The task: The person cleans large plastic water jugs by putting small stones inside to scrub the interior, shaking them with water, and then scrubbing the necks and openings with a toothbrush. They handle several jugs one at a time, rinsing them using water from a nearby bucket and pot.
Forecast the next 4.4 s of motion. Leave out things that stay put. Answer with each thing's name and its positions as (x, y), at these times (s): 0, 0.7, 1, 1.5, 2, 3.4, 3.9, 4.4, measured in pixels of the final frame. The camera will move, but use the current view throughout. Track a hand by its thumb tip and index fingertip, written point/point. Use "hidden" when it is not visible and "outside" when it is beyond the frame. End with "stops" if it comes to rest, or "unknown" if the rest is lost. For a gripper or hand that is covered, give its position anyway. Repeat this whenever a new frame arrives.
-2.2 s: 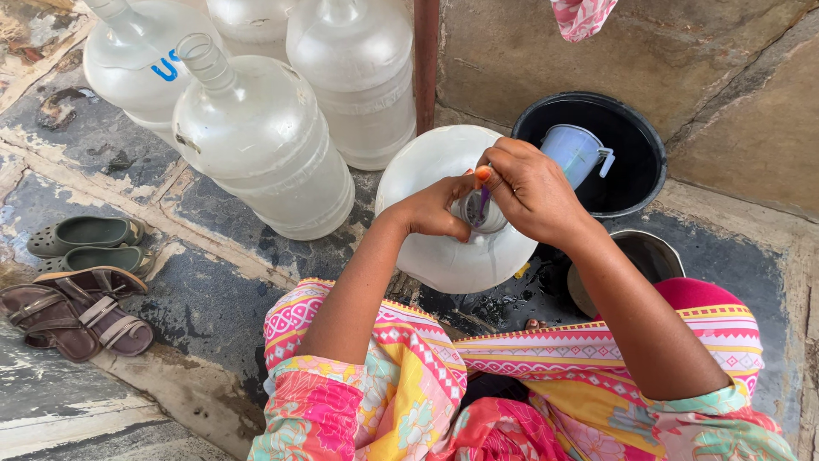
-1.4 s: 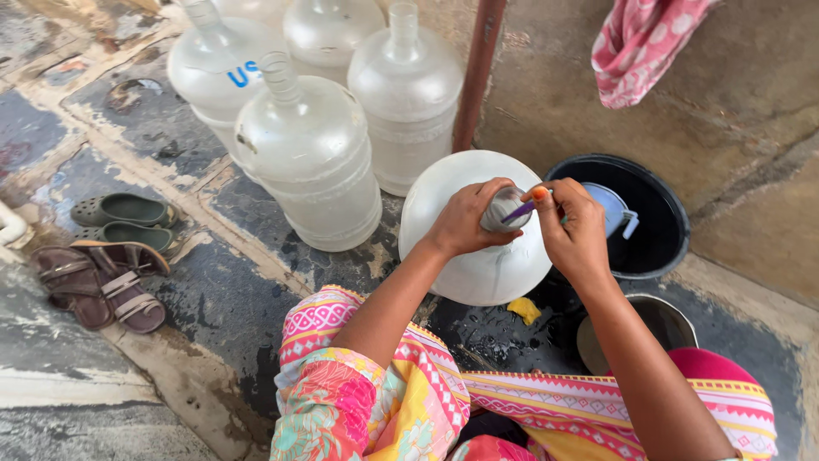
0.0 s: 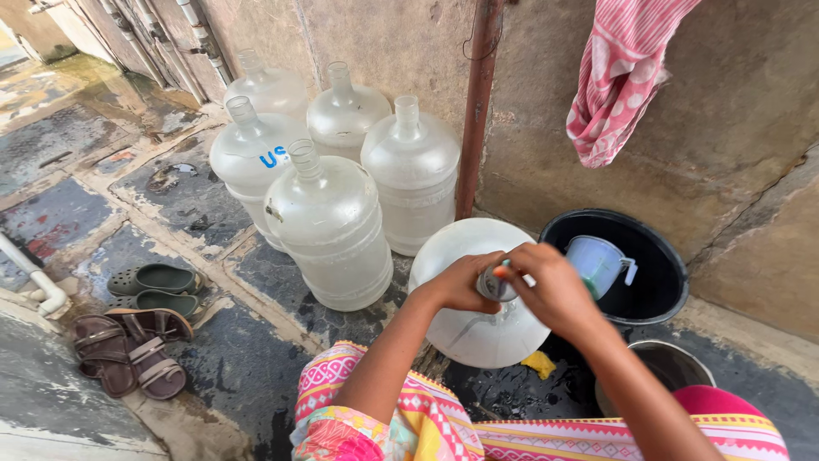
purple toothbrush: (503, 273) (527, 273) (500, 277) (506, 273) (526, 276) (504, 278) (510, 283) (542, 281)
right hand: (502, 272)/(500, 263) (539, 261)/(539, 263) (498, 276)/(499, 273) (511, 264)/(515, 257) (544, 266)/(541, 260) (506, 275)/(512, 271) (523, 277)/(525, 271) (564, 269)/(561, 267)

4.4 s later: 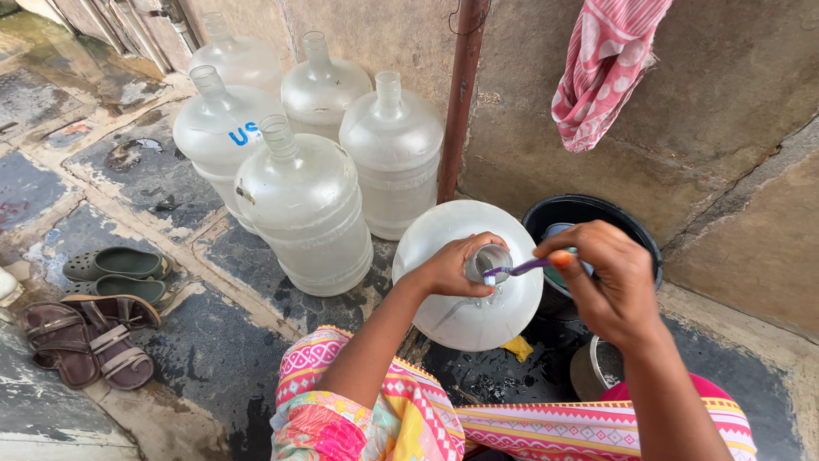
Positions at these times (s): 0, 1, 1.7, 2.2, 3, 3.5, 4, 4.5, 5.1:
purple toothbrush: (529, 266) (512, 251) (545, 252) (524, 254) (499, 255) (519, 257) (533, 255) (539, 254) (528, 261)
right hand: (551, 255)/(548, 253) (530, 233)/(525, 231) (570, 230)/(561, 233) (538, 238)/(537, 233) (510, 244)/(511, 240) (537, 244)/(534, 242) (556, 235)/(547, 240) (561, 235)/(552, 240) (554, 246)/(545, 246)

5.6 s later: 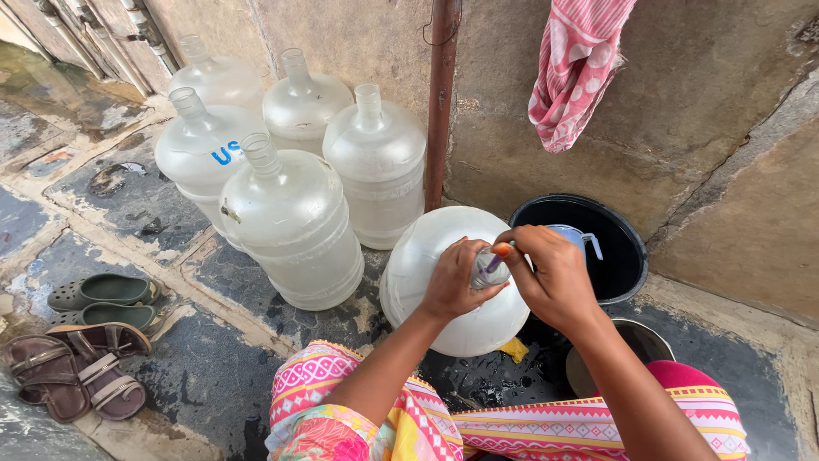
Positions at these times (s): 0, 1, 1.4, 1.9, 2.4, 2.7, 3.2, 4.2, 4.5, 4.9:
purple toothbrush: (495, 261) (486, 269) (527, 254) (525, 253) (506, 249) (527, 248) (482, 262) (479, 265) (486, 261) (500, 253)
left hand: (505, 289)/(486, 246) (490, 296)/(492, 246) (489, 290)/(488, 247) stops
right hand: (507, 252)/(504, 248) (491, 250)/(495, 251) (566, 227)/(551, 233) (557, 230)/(545, 233) (523, 225)/(516, 232) (561, 221)/(546, 227) (485, 250)/(488, 253) (479, 259)/(481, 258) (492, 242)/(491, 248) (519, 236)/(508, 239)

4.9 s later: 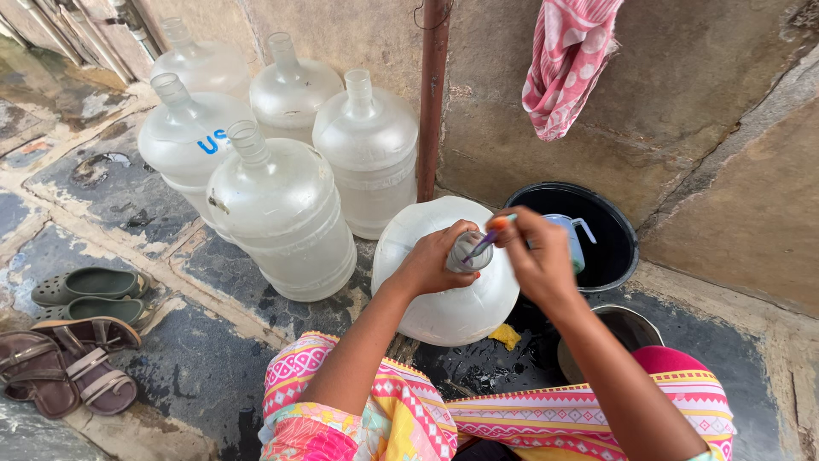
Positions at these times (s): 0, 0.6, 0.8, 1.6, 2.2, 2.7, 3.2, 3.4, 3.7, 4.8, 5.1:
large translucent plastic water jug: (445, 271) (450, 271) (452, 271) (449, 269) (445, 267) (445, 257) (446, 265) (459, 275) (469, 273) (478, 280) (504, 294)
purple toothbrush: (486, 241) (478, 246) (479, 245) (488, 248) (471, 239) (489, 232) (469, 261) (484, 268) (505, 272) (522, 260) (525, 268)
left hand: (476, 277)/(476, 231) (479, 278)/(477, 230) (480, 276)/(477, 229) (477, 279)/(478, 232) (472, 284)/(476, 239) (466, 280)/(470, 235) (469, 292)/(475, 243) (486, 290)/(491, 252) (505, 290)/(510, 248) (507, 287)/(512, 241) (529, 302)/(539, 252)
right hand: (504, 223)/(494, 226) (486, 234)/(488, 232) (484, 230)/(489, 231) (500, 237)/(504, 242) (475, 220)/(483, 224) (505, 217)/(497, 221) (470, 258)/(471, 251) (485, 270)/(489, 265) (506, 272)/(513, 264) (529, 246)/(529, 245) (531, 261)/(538, 262)

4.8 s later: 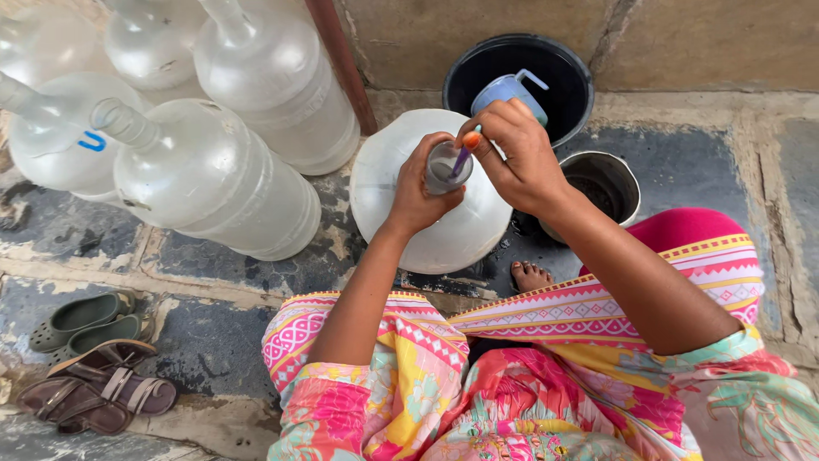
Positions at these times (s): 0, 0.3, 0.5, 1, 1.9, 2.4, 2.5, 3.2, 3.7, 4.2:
large translucent plastic water jug: (430, 192) (463, 196) (476, 190) (487, 197) (489, 201) (481, 196) (483, 195) (476, 198) (461, 191) (465, 195)
purple toothbrush: (462, 158) (471, 162) (489, 151) (520, 146) (511, 159) (508, 152) (504, 154) (498, 148) (495, 148) (491, 162)
left hand: (463, 187)/(451, 136) (491, 194)/(484, 136) (505, 185)/(499, 128) (530, 182)/(522, 136) (517, 192)/(518, 137) (509, 190)/(508, 136) (510, 190)/(510, 130) (505, 193)/(499, 131) (489, 195)/(489, 133) (491, 210)/(494, 150)
right hand: (464, 138)/(465, 136) (475, 152)/(484, 150) (494, 149)/(495, 146) (528, 124)/(527, 128) (513, 150)/(514, 149) (513, 131)/(511, 134) (502, 132)/(500, 131) (502, 119)/(505, 126) (505, 125)/(504, 135) (492, 141)/(490, 143)

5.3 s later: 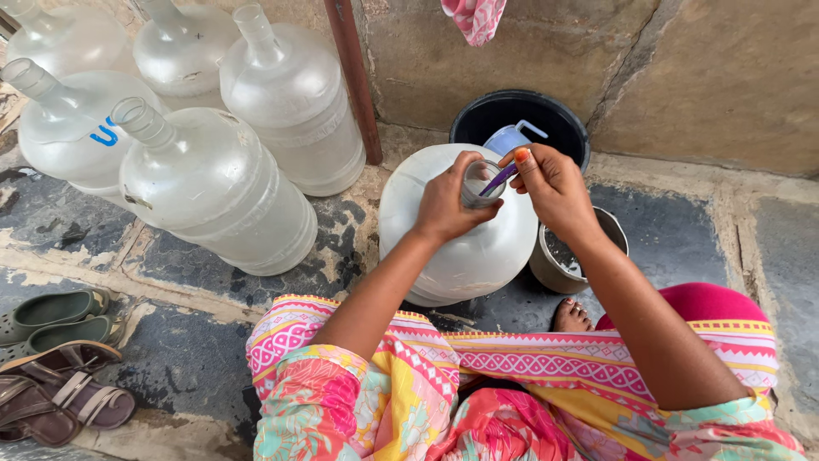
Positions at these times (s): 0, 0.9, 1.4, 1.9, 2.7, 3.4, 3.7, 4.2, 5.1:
large translucent plastic water jug: (457, 225) (441, 216) (445, 218) (445, 216) (439, 214) (438, 212) (440, 213) stops
purple toothbrush: (500, 178) (499, 185) (503, 191) (510, 186) (545, 155) (517, 165) (516, 167) (512, 174) (495, 188)
left hand: (508, 206)/(486, 160) (490, 236)/(499, 181) (489, 239)/(503, 179) (490, 232)/(504, 184) (491, 220)/(496, 172) (487, 226)/(495, 179) stops
right hand: (518, 153)/(506, 166) (518, 170)/(514, 175) (512, 171)/(517, 176) (530, 165)/(517, 180) (588, 120)/(568, 134) (538, 142)/(529, 152) (546, 140)/(536, 148) (531, 145)/(528, 149) (501, 167)/(503, 168)

